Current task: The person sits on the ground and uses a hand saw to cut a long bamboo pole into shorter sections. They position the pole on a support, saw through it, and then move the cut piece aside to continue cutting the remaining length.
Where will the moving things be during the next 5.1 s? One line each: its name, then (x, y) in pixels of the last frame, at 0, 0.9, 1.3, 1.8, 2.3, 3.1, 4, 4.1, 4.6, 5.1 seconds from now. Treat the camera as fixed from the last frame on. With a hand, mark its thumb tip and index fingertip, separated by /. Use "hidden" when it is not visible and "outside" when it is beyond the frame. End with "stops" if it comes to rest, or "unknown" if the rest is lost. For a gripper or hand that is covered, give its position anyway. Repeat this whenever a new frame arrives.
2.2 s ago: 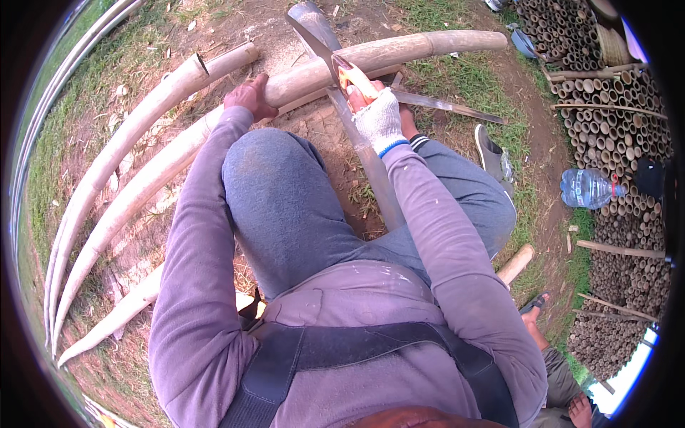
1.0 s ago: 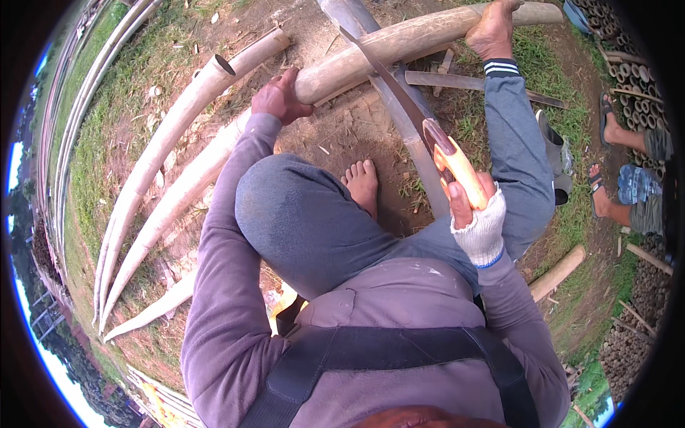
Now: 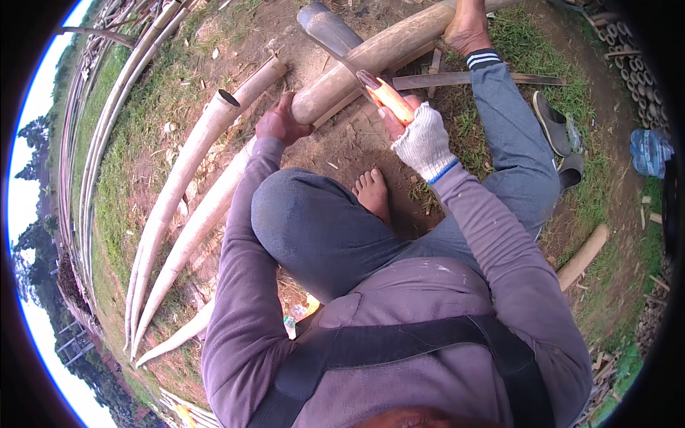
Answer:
hand saw with orange handle: (362, 77) (367, 76) (415, 138) (413, 135) (405, 131) (358, 64) (415, 142) (389, 106) (402, 126) (411, 137)
right hand: (385, 112)/(401, 112) (386, 110)/(403, 110) (450, 200)/(459, 189) (447, 193)/(457, 186) (438, 185)/(448, 179) (368, 86)/(388, 86) (438, 196)/(449, 188) (408, 146)/(421, 143) (426, 177)/(440, 174) (443, 190)/(451, 184)

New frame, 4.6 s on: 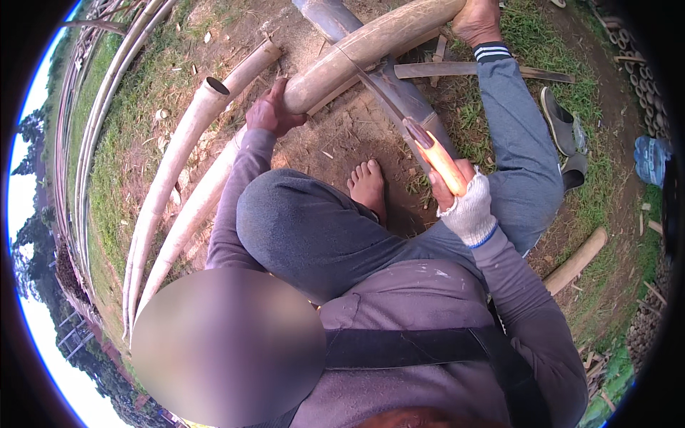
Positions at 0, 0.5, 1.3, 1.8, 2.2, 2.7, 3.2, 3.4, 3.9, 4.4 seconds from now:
hand saw with orange handle: (402, 118) (412, 130) (350, 48) (351, 48) (391, 97) (405, 120) (411, 126) (352, 48) (357, 47) (363, 59)
right hand: (427, 175)/(442, 171) (445, 189)/(453, 183) (360, 71)/(381, 73) (356, 68)/(378, 68) (414, 143)/(428, 142) (431, 174)/(443, 169) (438, 185)/(452, 183) (361, 69)/(382, 68) (368, 69)/(389, 71) (385, 88)/(402, 89)

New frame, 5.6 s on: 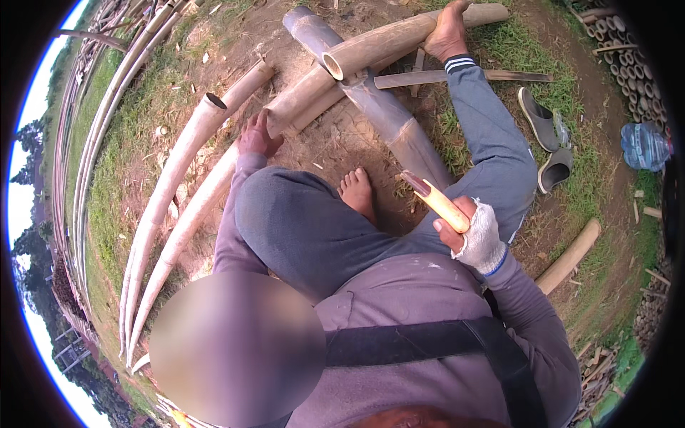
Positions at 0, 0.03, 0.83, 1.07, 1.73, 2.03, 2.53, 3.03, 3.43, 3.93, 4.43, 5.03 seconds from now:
hand saw with orange handle: (409, 179) (410, 184) (357, 169) (362, 172) (371, 169) stops
long bamboo pole: (209, 187) (211, 190) (215, 181) (171, 246) stops
short cut bamboo section: (409, 33) (409, 33) (409, 33) (409, 33) (425, 25) (438, 20) (485, 60) (597, 233) (551, 274) (547, 266) (537, 271) (537, 271)
left hand: (281, 136)/(268, 107) (280, 139)/(268, 110) (281, 117)/(265, 103) (292, 112)/(276, 97) (337, 82)/(323, 42) (345, 79)/(322, 46) (376, 104)/(348, 84) (409, 180)/(411, 130) (353, 105)/(354, 72) (344, 130)/(342, 97) (369, 128)/(367, 98) (355, 150)/(351, 116)
right hand: (432, 224)/(446, 214) (438, 232)/(451, 221) (394, 212)/(393, 193) (388, 201)/(390, 183) (398, 169)/(396, 146) (398, 167)/(394, 147) (436, 37)/(414, 39) (599, 189)/(574, 176) (522, 277)/(532, 288) (509, 280)/(533, 281) (590, 182)/(596, 173) (470, 127)/(476, 116)

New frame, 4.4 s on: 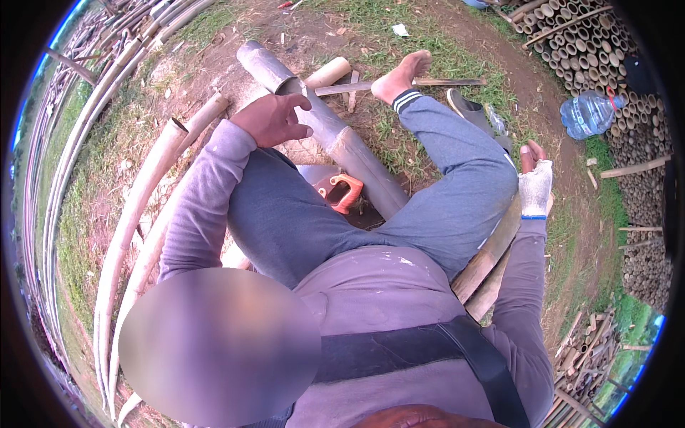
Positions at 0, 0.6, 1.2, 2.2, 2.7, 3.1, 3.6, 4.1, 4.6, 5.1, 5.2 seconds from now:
left hand: (307, 132)/(304, 109) (298, 156)/(293, 130) (276, 119)/(274, 100) (261, 136)/(251, 125) (256, 139)/(246, 130) stops
right hand: (523, 147)/(529, 140) (405, 135)/(410, 124) (429, 114)/(432, 113) (414, 128)/(416, 127) stops

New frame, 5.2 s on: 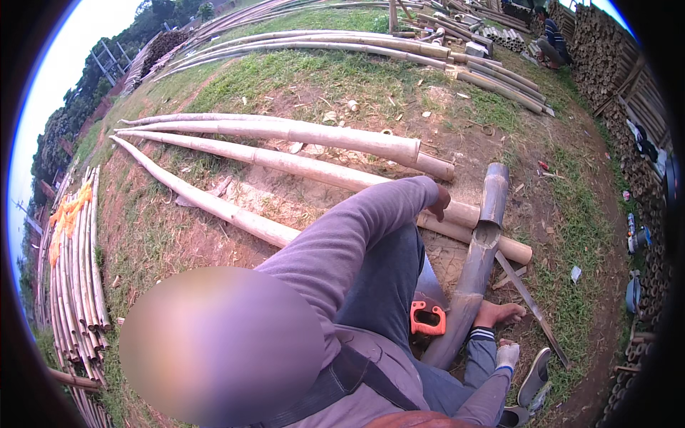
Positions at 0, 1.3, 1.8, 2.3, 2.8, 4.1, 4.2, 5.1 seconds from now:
long bamboo pole: (292, 164) (292, 164) (292, 164) (292, 164) (292, 164) (292, 164) (292, 164) (355, 180)
left hand: (436, 224)/(438, 209) (437, 224)/(439, 209) (436, 223)/(438, 209) (435, 223)/(437, 209) (437, 224)/(439, 209) (455, 215)/(456, 199) (441, 182)/(434, 168) (387, 211)/(405, 185)
right hand: (501, 342)/(502, 343) (501, 341)/(503, 342) (500, 340)/(503, 342) (500, 340)/(502, 342) (501, 341)/(503, 342) (504, 346)/(507, 348) (498, 340)/(501, 342) (486, 354)/(491, 355)

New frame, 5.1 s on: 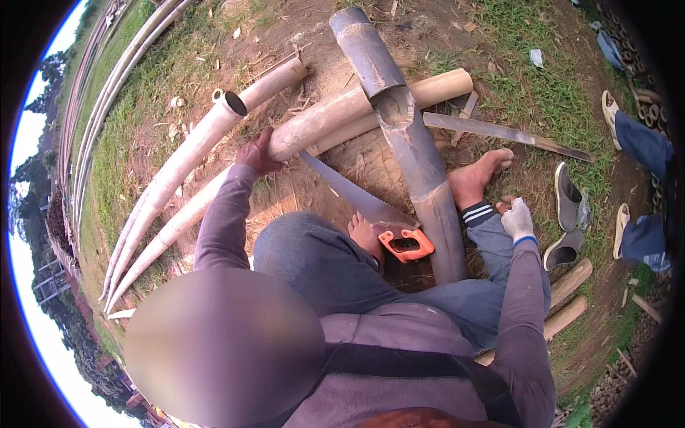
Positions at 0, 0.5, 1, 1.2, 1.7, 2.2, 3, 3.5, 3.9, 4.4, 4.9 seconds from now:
long bamboo pole: (225, 184) (238, 166) (344, 167) (340, 167) (340, 120) (354, 116) (379, 106) (392, 100) (392, 100) (374, 107) (348, 109)
thin flat bamboo measuring strip: (508, 134) (508, 134) (508, 134) (508, 134) (508, 134) (508, 134) (524, 133) (562, 128) (549, 86) (518, 66) (483, 71)
left hand: (280, 167)/(271, 126) (261, 181)/(246, 131) (424, 147)/(415, 79) (311, 191)/(308, 99) (322, 153)/(317, 105) (344, 139)/(337, 92) (357, 153)/(348, 98) (453, 175)/(451, 138) (416, 135)/(420, 114) (400, 109)/(406, 77) (392, 96)/(390, 72)
right hand: (499, 207)/(505, 202) (410, 186)/(414, 166) (352, 152)/(363, 141) (442, 125)/(442, 120) (545, 112)/(545, 122) (527, 138)/(523, 138) (510, 131)/(507, 136) (521, 110)/(541, 112) (485, 69)/(526, 87) (440, 125)/(464, 107) (400, 253)/(400, 242)

